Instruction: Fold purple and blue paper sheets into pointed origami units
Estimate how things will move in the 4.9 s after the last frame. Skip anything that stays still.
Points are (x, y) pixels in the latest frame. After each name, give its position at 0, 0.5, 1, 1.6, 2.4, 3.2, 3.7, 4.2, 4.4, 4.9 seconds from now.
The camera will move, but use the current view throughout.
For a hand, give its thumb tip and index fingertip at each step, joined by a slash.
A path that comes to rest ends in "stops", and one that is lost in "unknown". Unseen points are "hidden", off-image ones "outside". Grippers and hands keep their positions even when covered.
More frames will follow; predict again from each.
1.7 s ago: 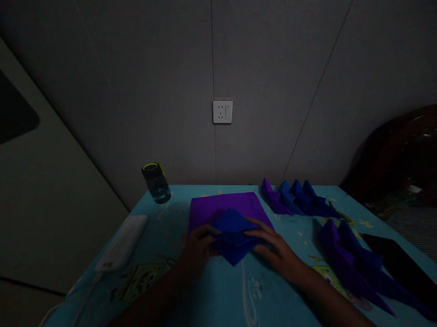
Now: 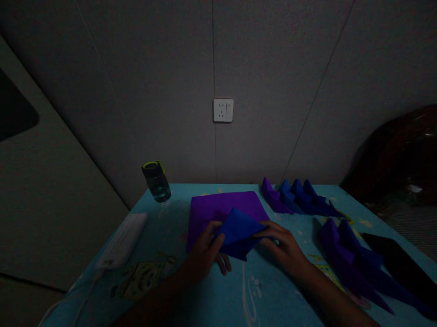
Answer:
blue paper origami boat: (240, 233) (241, 231) (240, 230) (242, 241) (243, 241) (240, 237) (240, 244) (240, 250) (242, 252) (238, 245)
left hand: (227, 233)/(225, 230) (232, 243)/(229, 236) (229, 236)/(226, 217) (235, 262)/(244, 240) (233, 260)/(242, 248) (224, 237)/(226, 225) (236, 253)/(229, 222) (235, 261)/(229, 238) (236, 260)/(230, 238) (223, 235)/(223, 225)
right hand: (259, 240)/(253, 240) (257, 232)/(254, 222) (255, 251)/(248, 220) (245, 259)/(242, 234) (241, 259)/(242, 226) (262, 241)/(247, 234) (245, 244)/(249, 244) (242, 253)/(239, 235) (245, 253)/(242, 240) (255, 238)/(258, 230)

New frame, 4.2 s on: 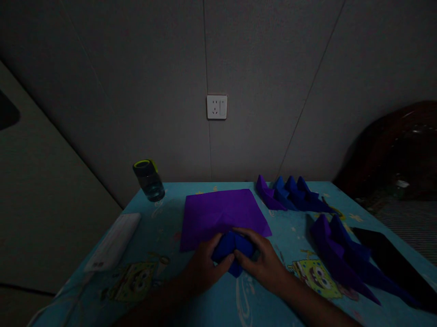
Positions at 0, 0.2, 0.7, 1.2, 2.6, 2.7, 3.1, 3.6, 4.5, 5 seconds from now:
blue paper origami boat: (234, 248) (235, 249) (231, 243) (230, 235) (225, 245) (225, 247) (225, 256) (216, 244) (213, 233) (218, 233)
left hand: (229, 259)/(223, 236) (230, 258)/(224, 236) (216, 233)/(216, 223) (206, 228)/(202, 225) (227, 249)/(227, 235) (227, 248)/(227, 235) (225, 249)/(221, 262) (211, 230)/(217, 243) (211, 227)/(209, 252) (215, 232)/(206, 273)
right hand: (236, 251)/(232, 233) (239, 250)/(235, 238) (248, 236)/(251, 227) (259, 223)/(263, 223) (237, 251)/(236, 240) (236, 250)/(239, 249) (234, 253)/(243, 263) (237, 251)/(237, 265) (247, 232)/(243, 249) (251, 227)/(247, 249)

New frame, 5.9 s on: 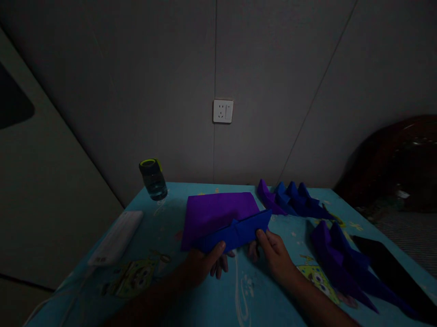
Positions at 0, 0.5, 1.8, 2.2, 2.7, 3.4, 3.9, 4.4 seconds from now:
blue paper origami boat: (232, 234) (238, 240) (246, 233) (230, 248) (226, 249) (283, 237) (316, 262) (316, 262)
left hand: (226, 241)/(229, 264) (227, 250)/(233, 266) (231, 272)/(235, 237) (229, 250)/(227, 231) (223, 234)/(222, 224) (226, 246)/(229, 228) (226, 252)/(236, 248) (219, 241)/(226, 238)
right hand: (256, 230)/(248, 253) (256, 235)/(243, 261) (250, 228)/(241, 237) (233, 252)/(227, 231) (238, 252)/(233, 229) (300, 277)/(289, 267) (326, 290)/(319, 282) (272, 293)/(260, 278)

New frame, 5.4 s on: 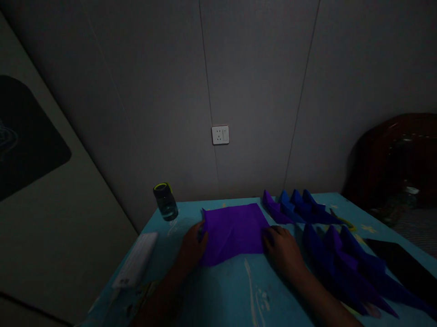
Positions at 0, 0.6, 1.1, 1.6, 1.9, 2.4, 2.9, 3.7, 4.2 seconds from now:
purple paper sheet: (234, 232) (233, 227) (233, 211) (247, 218) (249, 236) (245, 248) (242, 244) (235, 251) (248, 261)
left hand: (206, 231)/(205, 221) (207, 231)/(209, 225) (201, 225)/(201, 217) (203, 226)/(210, 217) (190, 220)/(212, 220) (221, 239)/(222, 228) (217, 232)/(216, 221) (205, 243)/(213, 244) (214, 257)/(224, 256)
right hand: (267, 236)/(264, 230) (269, 229)/(263, 218) (266, 225)/(266, 216) (267, 224)/(268, 217) (271, 221)/(269, 216) (262, 229)/(259, 223) (262, 231)/(262, 221) (263, 228)/(256, 221) (266, 226)/(257, 222)

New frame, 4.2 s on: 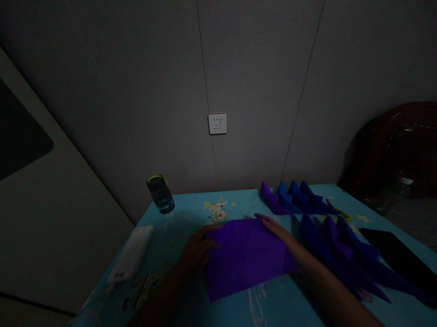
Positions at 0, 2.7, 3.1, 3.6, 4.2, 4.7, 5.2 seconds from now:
purple paper sheet: (246, 254) (231, 222) (236, 232) (226, 242) (239, 265) (235, 252) (234, 251)
left hand: (211, 251)/(221, 250) (222, 236)/(226, 234) (225, 240)/(226, 236) (213, 228)/(212, 210) (234, 249)/(234, 224) (229, 234)/(229, 223) (227, 239)/(230, 230)
right hand: (264, 219)/(254, 215) (243, 255)/(234, 250) (238, 249)/(237, 243) (271, 232)/(268, 229) (252, 233)/(251, 223) (251, 238)/(250, 231) (250, 237)/(246, 225)

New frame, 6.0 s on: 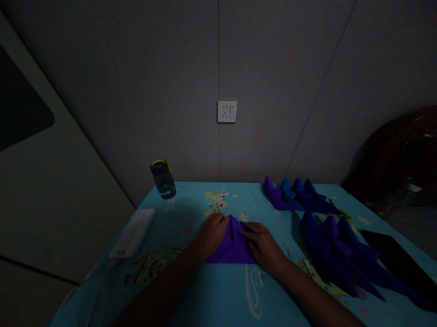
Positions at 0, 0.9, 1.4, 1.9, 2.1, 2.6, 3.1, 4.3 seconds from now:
purple paper sheet: (231, 243) (233, 243) (231, 243) (232, 242) (232, 242) (234, 242) (233, 238) (243, 219)
left hand: (225, 227)/(232, 221) (234, 240)/(237, 235) (223, 239)/(229, 229) (222, 241)/(226, 234) (222, 236)/(231, 227) (234, 252)/(239, 237) (219, 227)/(232, 217) (218, 222)/(224, 206)
right hand: (252, 242)/(235, 231) (243, 261)/(237, 247) (244, 237)/(239, 234) (245, 237)/(243, 231) (245, 238)/(244, 238) (244, 244)/(241, 240) (249, 231)/(244, 222) (267, 216)/(264, 211)

